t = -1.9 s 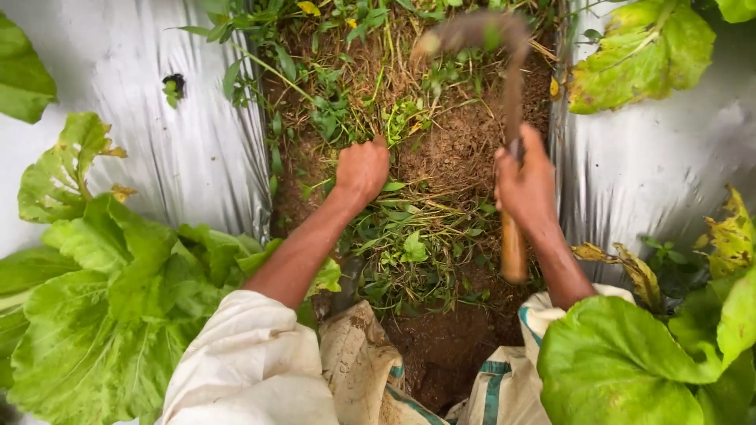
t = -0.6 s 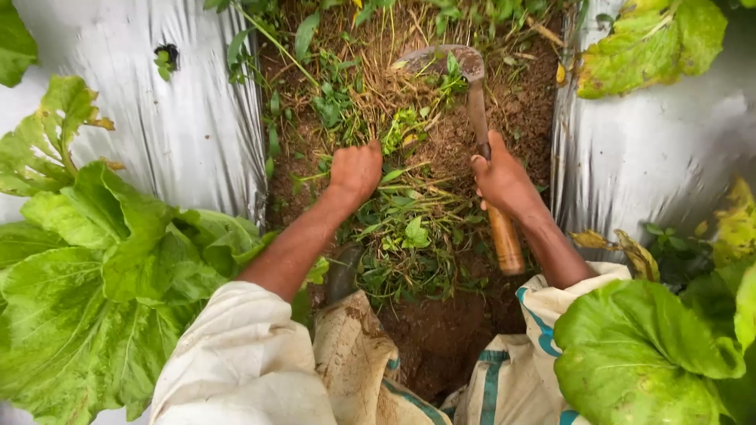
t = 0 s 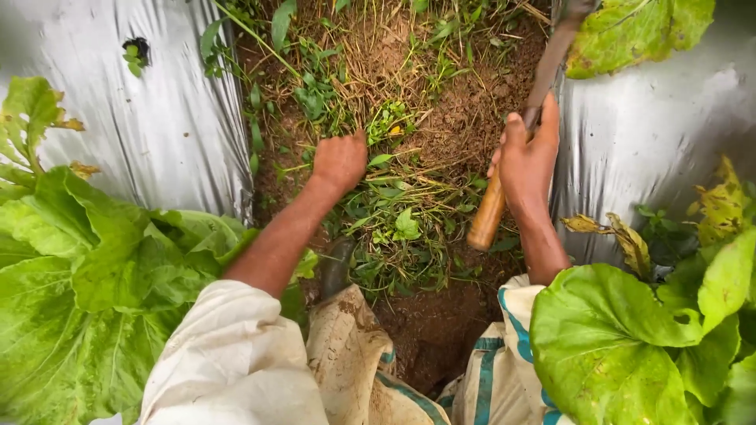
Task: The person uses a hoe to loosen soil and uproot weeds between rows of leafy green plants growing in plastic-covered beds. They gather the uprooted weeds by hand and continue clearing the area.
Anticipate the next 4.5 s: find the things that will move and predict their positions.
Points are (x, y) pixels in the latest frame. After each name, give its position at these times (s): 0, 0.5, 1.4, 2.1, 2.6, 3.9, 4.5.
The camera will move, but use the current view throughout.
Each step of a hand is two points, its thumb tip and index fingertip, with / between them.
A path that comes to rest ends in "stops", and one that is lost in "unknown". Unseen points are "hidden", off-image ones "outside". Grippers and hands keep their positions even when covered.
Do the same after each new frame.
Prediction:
curved hand hoe with wooden handle: (537, 100) (492, 190) (530, 161) (459, 118) (491, 102) (484, 99) (520, 185)
left hand: (356, 151)/(356, 146) (376, 150)/(363, 136) (414, 144)/(400, 139) (400, 124)/(385, 93) (407, 136)/(393, 114) (407, 147)/(403, 124) (410, 129)/(397, 103)
right hand: (513, 119)/(540, 90) (489, 219)/(494, 195) (518, 190)/(535, 160) (459, 145)/(458, 126) (485, 130)/(489, 100) (471, 121)/(480, 81) (515, 205)/(526, 179)

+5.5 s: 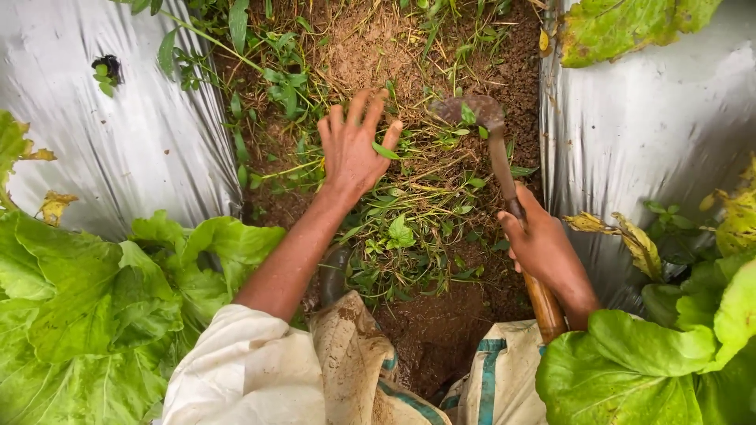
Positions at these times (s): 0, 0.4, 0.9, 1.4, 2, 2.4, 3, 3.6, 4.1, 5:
curved hand hoe with wooden handle: (509, 195) (531, 143) (435, 90) (438, 119) (507, 142) (482, 198) (509, 220) (490, 201) (450, 237) outside
bunch of uprooted weeds: (404, 220) (404, 220) (404, 220) (404, 220) (404, 220) (404, 220) (417, 228) (412, 229) (403, 223) (403, 223)
left hand: (397, 122)/(383, 95) (403, 132)/(396, 110) (380, 134)/(360, 123) (377, 153)/(367, 148) (365, 139)/(364, 159) (373, 167)/(373, 146) (393, 196)/(395, 191) (390, 195)/(393, 183) (421, 171)/(411, 85) unknown
right hand: (503, 215)/(512, 183) (516, 172)/(539, 135) (431, 112)/(425, 64) (452, 146)/(441, 109) (500, 171)/(512, 123) (478, 223)/(487, 184) (499, 247)/(518, 208) (480, 227)/(502, 190) (432, 262)/(437, 242) outside

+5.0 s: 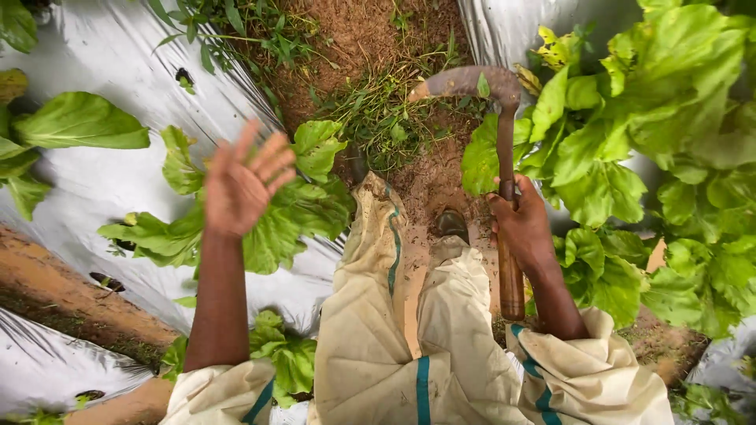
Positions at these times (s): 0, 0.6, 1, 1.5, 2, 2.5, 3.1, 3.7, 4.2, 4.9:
curved hand hoe with wooden handle: (507, 171) (554, 160) (530, 151) (470, 100) (432, 83) (431, 71) (449, 87) (441, 84) (438, 97) (464, 131)
bunch of uprooted weeds: (384, 118) (384, 118) (384, 118) (384, 118) (384, 118) (384, 118) (394, 87) (391, 87) (384, 95) (392, 88)
left hand: (233, 140)/(261, 121) (291, 218)/(291, 201) (415, 257)/(399, 243) (382, 213)/(392, 214) (380, 158)/(397, 169) (382, 139)/(398, 145) (377, 104)/(382, 114) (370, 97)/(379, 108) (377, 107)/(378, 121) (398, 108)/(397, 121)
right hand: (493, 198)/(497, 178) (542, 193)/(548, 167) (530, 174)/(526, 149) (466, 119)/(472, 93) (433, 94)/(433, 73) (435, 89)/(434, 65) (449, 108)/(454, 88) (443, 104)/(439, 84) (438, 115)/(436, 98) (460, 149)/(459, 135)

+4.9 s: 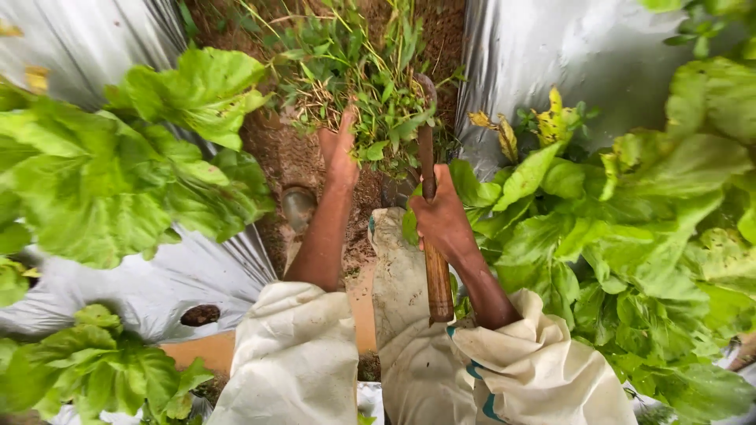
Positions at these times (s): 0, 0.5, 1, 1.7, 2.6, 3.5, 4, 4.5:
curved hand hoe with wooden handle: (428, 177) (473, 337) outside hidden hidden hidden outside outside
bunch of uprooted weeds: (354, 83) (386, 100) (407, 204) hidden hidden outside outside outside
left hand: (353, 112)/(348, 127) (391, 179)/(364, 229) outside unknown
right hand: (416, 200)/(420, 180) (452, 355)/(456, 316) outside unknown

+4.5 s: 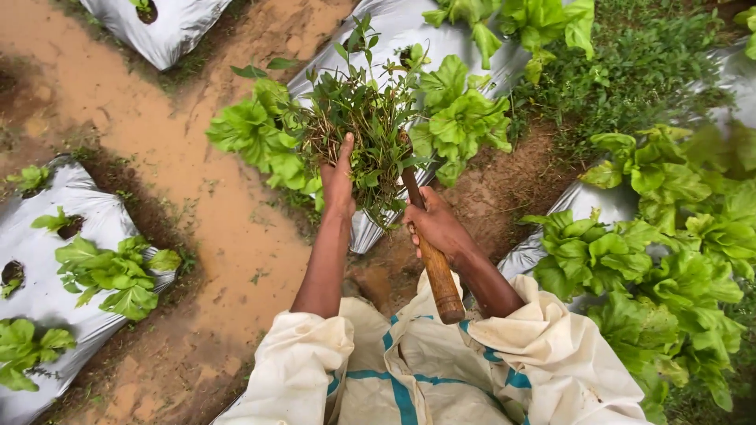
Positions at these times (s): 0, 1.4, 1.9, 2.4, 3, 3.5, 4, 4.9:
curved hand hoe with wooden handle: (416, 201) (378, 158) (382, 154) (401, 168) (551, 367) outside outside outside
bunch of uprooted weeds: (358, 130) (283, 114) (299, 105) (346, 90) (410, 197) outside (627, 400) (631, 228)
left hand: (351, 134)/(327, 159) (286, 131)/(275, 164) (294, 123)/(282, 150) (332, 105)/(315, 125) (381, 209)/(324, 211) outside outside/(406, 341) (546, 256)/(425, 252)
right hand: (404, 216)/(408, 205) (377, 175)/(373, 163) (380, 171)/(376, 160) (392, 184)/(394, 174) (535, 401)/(521, 361) outside outside outside

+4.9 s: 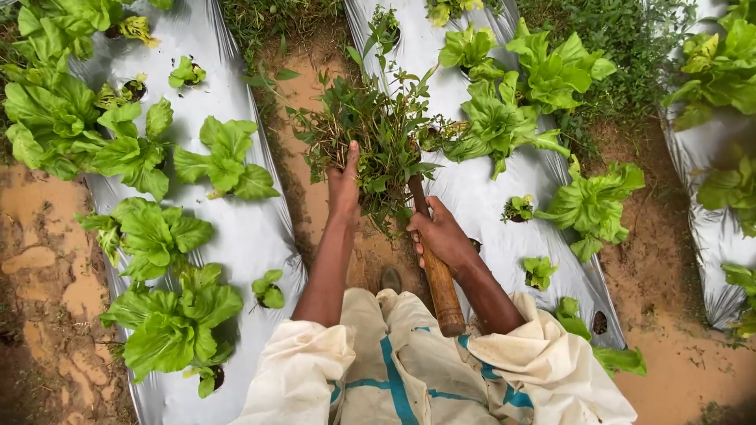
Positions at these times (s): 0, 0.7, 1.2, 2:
curved hand hoe with wooden handle: (421, 207) (402, 159) (403, 141) (380, 108)
bunch of uprooted weeds: (369, 136) (364, 86) (358, 73) (323, 54)
left hand: (357, 151)/(335, 167) (351, 101)/(321, 118) (349, 93)/(325, 118) (319, 86)/(300, 119)
right hand: (410, 225)/(410, 212) (388, 177)/(394, 169) (393, 152)/(395, 147) (373, 124)/(376, 121)

